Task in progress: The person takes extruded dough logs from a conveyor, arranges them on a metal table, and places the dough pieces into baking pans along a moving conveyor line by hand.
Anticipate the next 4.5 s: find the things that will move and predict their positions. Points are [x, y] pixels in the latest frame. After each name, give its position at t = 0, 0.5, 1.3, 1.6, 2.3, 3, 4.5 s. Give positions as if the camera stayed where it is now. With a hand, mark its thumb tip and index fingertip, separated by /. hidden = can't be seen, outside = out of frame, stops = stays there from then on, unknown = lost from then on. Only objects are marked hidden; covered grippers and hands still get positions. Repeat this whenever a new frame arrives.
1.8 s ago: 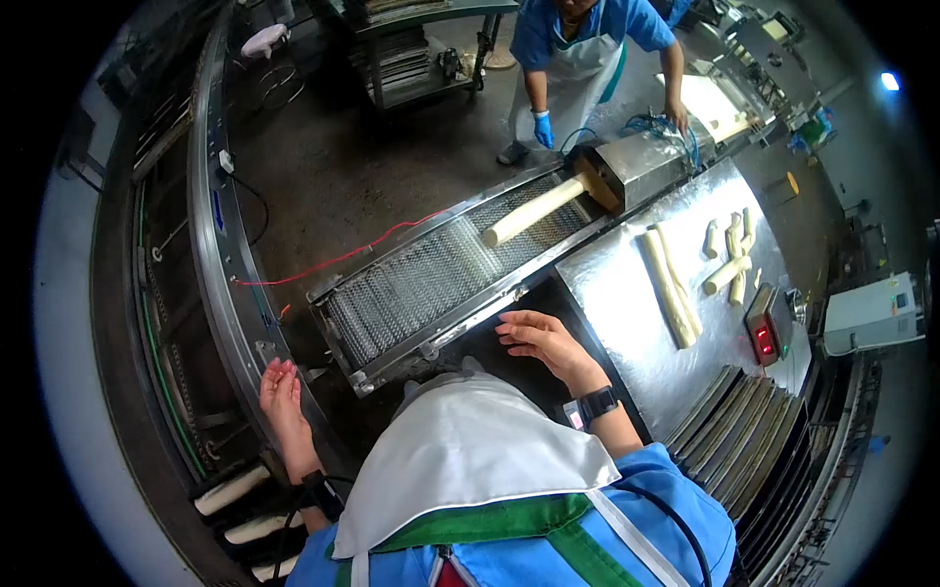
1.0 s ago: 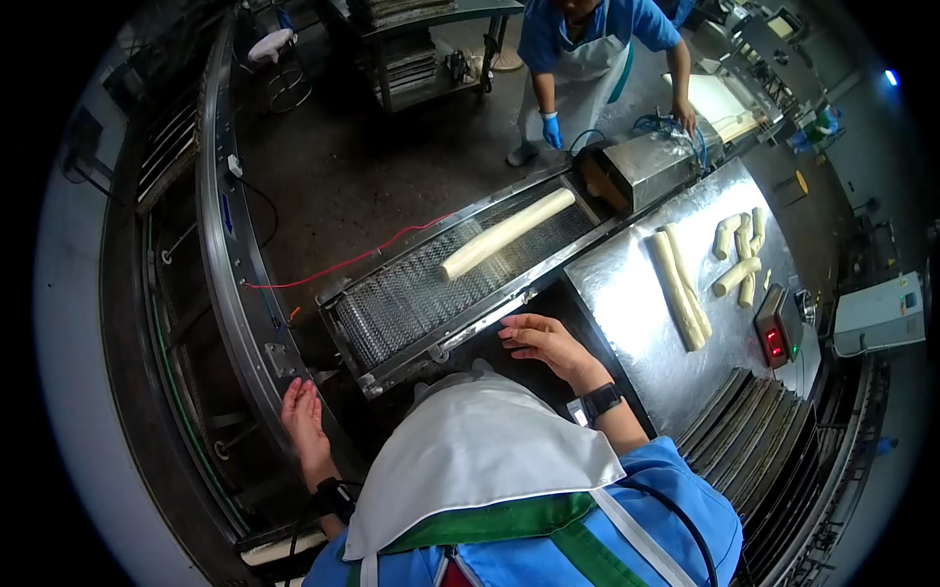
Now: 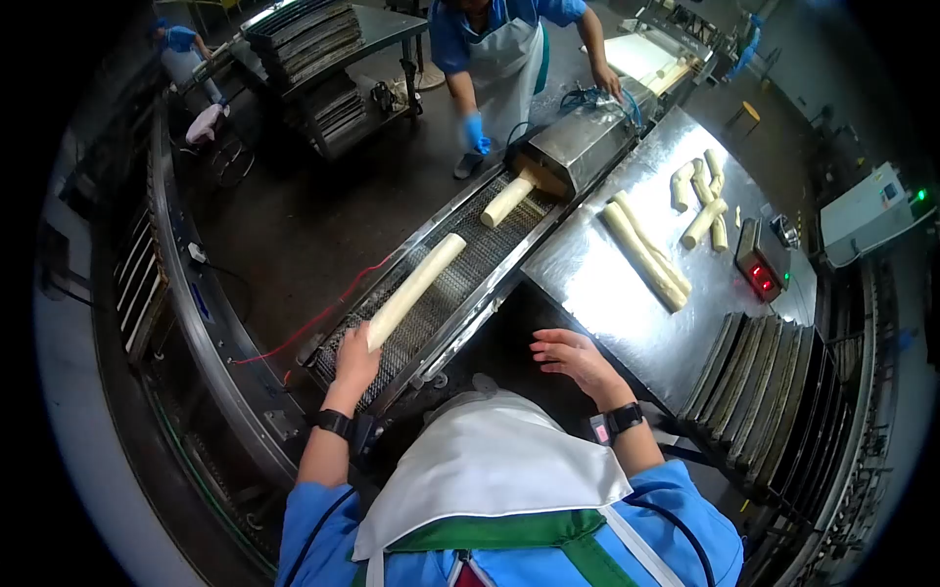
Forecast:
pale dough log: [414, 291] [468, 314] [698, 261] [792, 233] [789, 242] [786, 237] [651, 257]
pale dough log: [507, 201] [507, 201] [493, 223] [466, 237] [597, 277] [613, 301] [613, 301]
pale dough log: hidden hidden hidden hidden [646, 171] [646, 171] [576, 256]
left hand: [378, 351]/[366, 324] [406, 361]/[413, 355] [466, 268]/[454, 240] [454, 274]/[441, 253] [637, 269]/[630, 277] [583, 271]/[580, 270] [589, 297]/[567, 274]
right hand: [548, 344]/[538, 337] [495, 353]/[487, 328] [682, 298]/[682, 275] [799, 249]/[802, 235] [770, 246]/[783, 238] [771, 233]/[781, 229] [641, 287]/[646, 263]

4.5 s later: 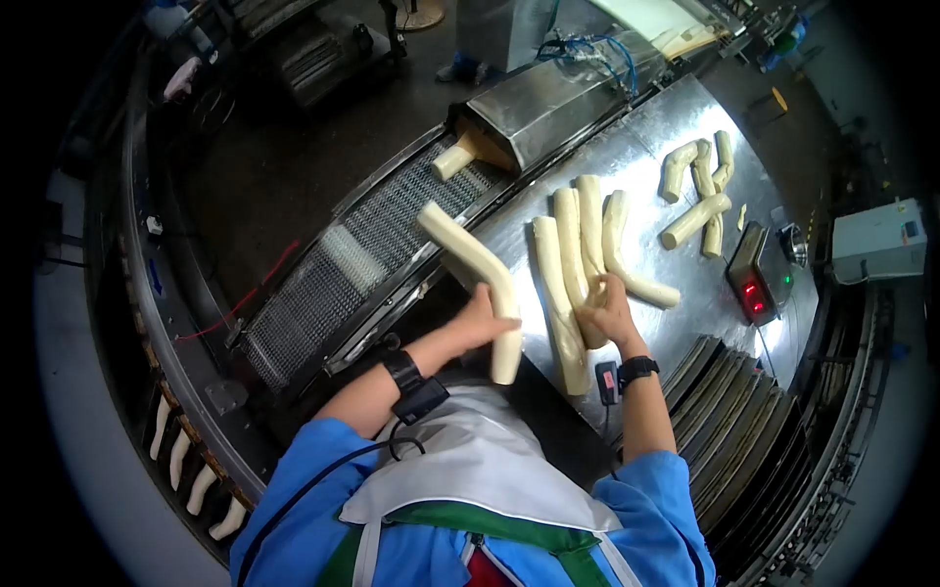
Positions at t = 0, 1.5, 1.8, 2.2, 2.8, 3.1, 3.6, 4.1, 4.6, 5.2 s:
pale dough log: [558, 305] [145, 421] [140, 419] [140, 419] [168, 458] [170, 466] [170, 466] [170, 466] [170, 466] hidden
pale dough log: [489, 279] [157, 444] [182, 445] [190, 468] [183, 493] [183, 493] [183, 493] [183, 493] hidden hidden
twisted dough log: [593, 242] [103, 357] [122, 363] [122, 363] [122, 363] [122, 363] [154, 410] [151, 400] [131, 391] hidden
pale dough log: [574, 264] [117, 378] [137, 394] [137, 394] [137, 394] [152, 437] [177, 451] [177, 451] [177, 451] hidden
pale dough log: [454, 158] [454, 158] [454, 158] [454, 158] [369, 216] [279, 247] [124, 372] [140, 374] [140, 374] hidden
pale dough log: hidden hidden hidden hidden [419, 162] [419, 162] [419, 162] [419, 162] [419, 162] [319, 190]
left hand: [512, 318]/[490, 284] [153, 441]/[157, 426] [179, 448]/[189, 458] [186, 447]/[197, 448] [172, 453]/[173, 460] [158, 434]/[158, 433] [171, 417]/[163, 415] [157, 415]/[157, 420] [162, 392]/[163, 396] [155, 324]/[151, 320]
right hand: [584, 308]/[597, 278] [107, 377]/[103, 369] [197, 361]/[200, 348] [292, 267]/[309, 249] [274, 292]/[262, 281] [219, 294]/[214, 277] [99, 348]/[97, 328] [232, 295]/[244, 285] [257, 263]/[259, 244] [280, 213]/[290, 198]

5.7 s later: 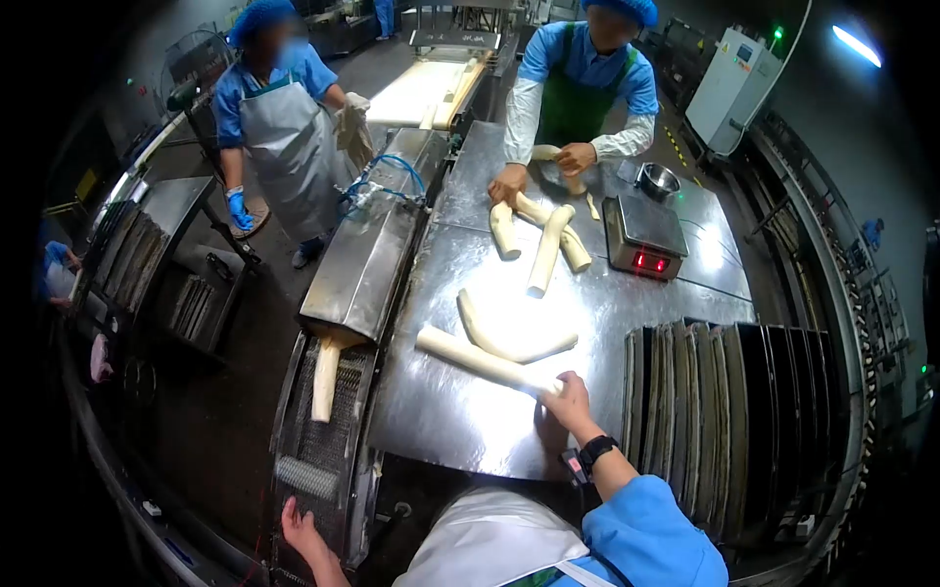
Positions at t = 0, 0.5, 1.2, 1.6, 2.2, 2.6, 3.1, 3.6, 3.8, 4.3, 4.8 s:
pale dough log: [488, 362] [474, 365] [478, 379] [478, 379] [469, 383] [464, 380] [469, 352] [496, 219] stops
pale dough log: [325, 382] [318, 384] [310, 419] [376, 438] [476, 367] [476, 367] [476, 367] [476, 367] [476, 367] [473, 367] [488, 363]
pale dough log: hidden hidden hidden [285, 389] [285, 389] [285, 389] [293, 392] [299, 406] [302, 418] [302, 470] [413, 380]
left hand: [308, 518]/[288, 500] [318, 432]/[296, 411] [316, 474]/[294, 460] [379, 474]/[380, 453] [312, 450]/[325, 435] [317, 464]/[323, 452] [318, 447]/[303, 428] [320, 463]/[298, 445] [327, 469]/[304, 447] [333, 489]/[329, 484] [327, 402]/[356, 396]
right hand: [541, 399]/[559, 373] [496, 390]/[503, 346] [535, 404]/[507, 377] [447, 441]/[428, 401] [512, 409]/[516, 397] [503, 404]/[506, 397] [480, 343]/[478, 350] [494, 310]/[497, 280] [492, 391]/[498, 339] [486, 402]/[482, 367] [479, 410]/[481, 393]

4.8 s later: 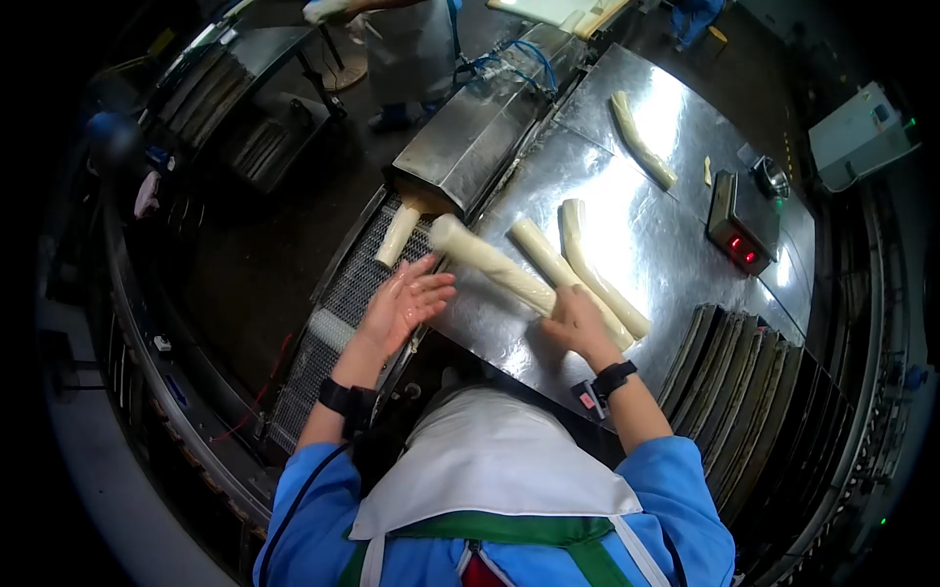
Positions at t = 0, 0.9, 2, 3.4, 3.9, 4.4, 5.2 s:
pale dough log: [590, 274] [590, 274] [590, 274] [145, 416] [171, 454] stops
pale dough log: [639, 142] [626, 127] [623, 252] [123, 393] [157, 426] stops
pale dough log: [564, 279] [564, 279] [564, 279] [159, 448] [190, 470] [190, 470] [174, 475]
pale dough log: [496, 267] [536, 261] [536, 261] [182, 521] [192, 508] stops
pale dough log: [398, 235] [392, 242] [527, 290] [187, 554] [226, 526] [214, 535] [205, 533]
pale dough log: hidden hidden [419, 232] [419, 232] [419, 232] [404, 286] [594, 241]
left hand: [405, 262]/[436, 264] [385, 286]/[368, 263] [524, 303]/[497, 278] [186, 536]/[182, 521] [225, 507]/[229, 518] [213, 499]/[219, 510] [161, 497]/[164, 501]
right hand: [549, 320]/[558, 304] [623, 161]/[634, 154] [638, 270]/[630, 262] [128, 455]/[119, 456] [264, 427]/[256, 417] [349, 383]/[336, 363] [612, 249]/[617, 241]

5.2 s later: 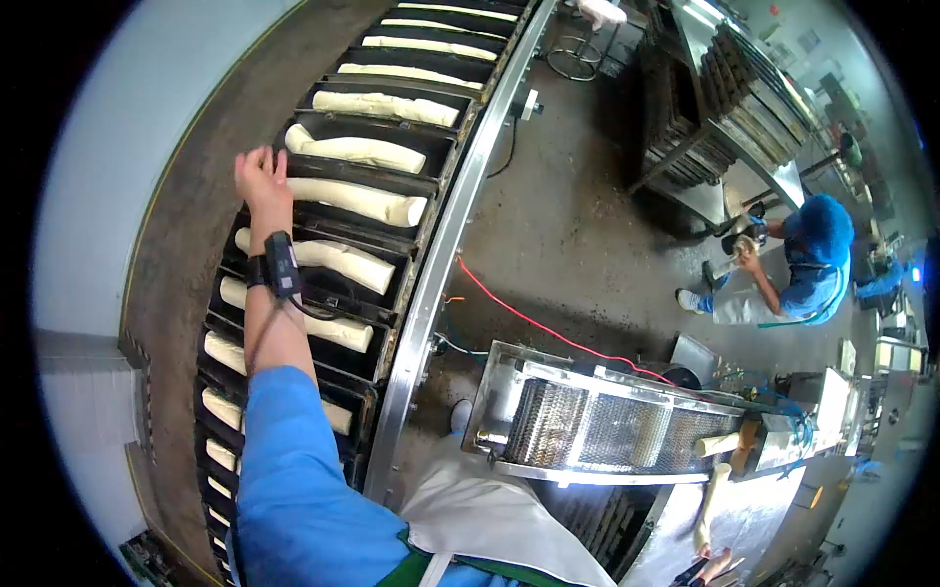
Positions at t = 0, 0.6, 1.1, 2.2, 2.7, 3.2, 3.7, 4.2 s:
pale dough log: [352, 198] [351, 185] [351, 185] [343, 195] [338, 203] [342, 201] [345, 204] [321, 254]
pale dough log: [718, 445] [718, 445] [718, 445] [652, 434] [703, 493] [686, 545] stops
pale dough log: hidden hidden hidden [723, 455] [723, 455] [723, 455] [716, 454] [715, 486]
left hand: [265, 146]/[255, 147] [404, 148]/[395, 132] [349, 151]/[344, 107] [343, 191]/[339, 181] [379, 214]/[377, 184] [393, 180]/[400, 184] [430, 210]/[405, 203] [361, 237]/[311, 232]
right hand: [727, 544]/[727, 541] [688, 517]/[687, 506] [645, 465]/[653, 452] [616, 441]/[632, 425] [718, 538]/[715, 533] [693, 503]/[687, 497] [654, 465]/[662, 447] [714, 494]/[722, 491]

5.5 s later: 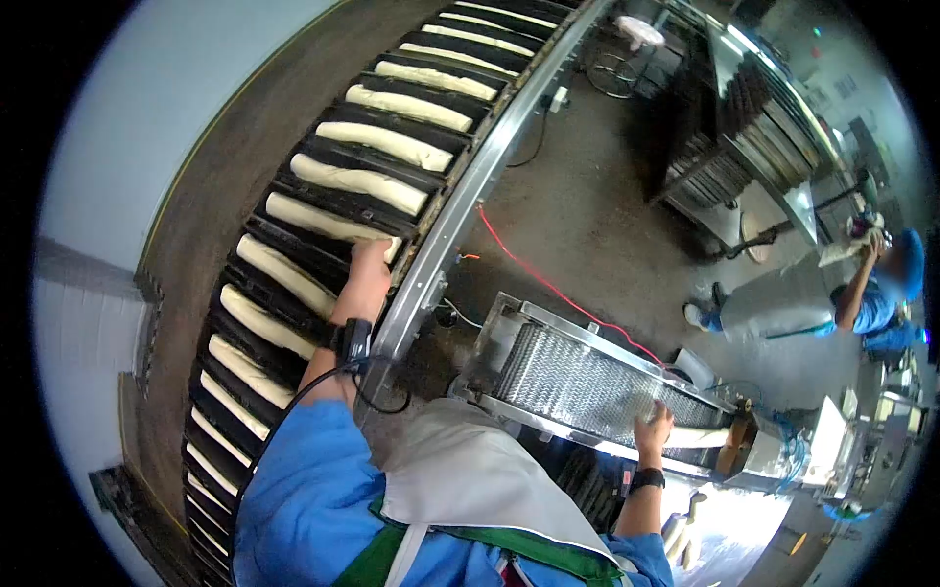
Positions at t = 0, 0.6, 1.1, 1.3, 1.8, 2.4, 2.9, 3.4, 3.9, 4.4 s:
pale dough log: [331, 223] [382, 268] hidden hidden hidden hidden hidden hidden hidden hidden
pale dough log: [690, 437] [696, 433] [668, 516] [662, 529] [649, 532] [651, 558] stops
pale dough log: hidden hidden [748, 515] [748, 515] [748, 515] [748, 515] [725, 497] [722, 549] [646, 573] [644, 560]
left hand: [393, 253]/[385, 238] [476, 343]/[485, 318] [543, 375]/[554, 355] [556, 381]/[569, 363] [556, 392]/[568, 373] [576, 403]/[589, 390] [662, 432]/[679, 415] [686, 522]/[684, 513] [645, 540]/[641, 535] [682, 462]/[701, 451]
right hand: [641, 422]/[658, 404] [640, 432]/[651, 418] [636, 565]/[631, 568] [613, 552]/[617, 553] [645, 546]/[654, 545] [649, 565]/[665, 562] [642, 574]/[657, 574] [653, 542]/[681, 540] outside outside

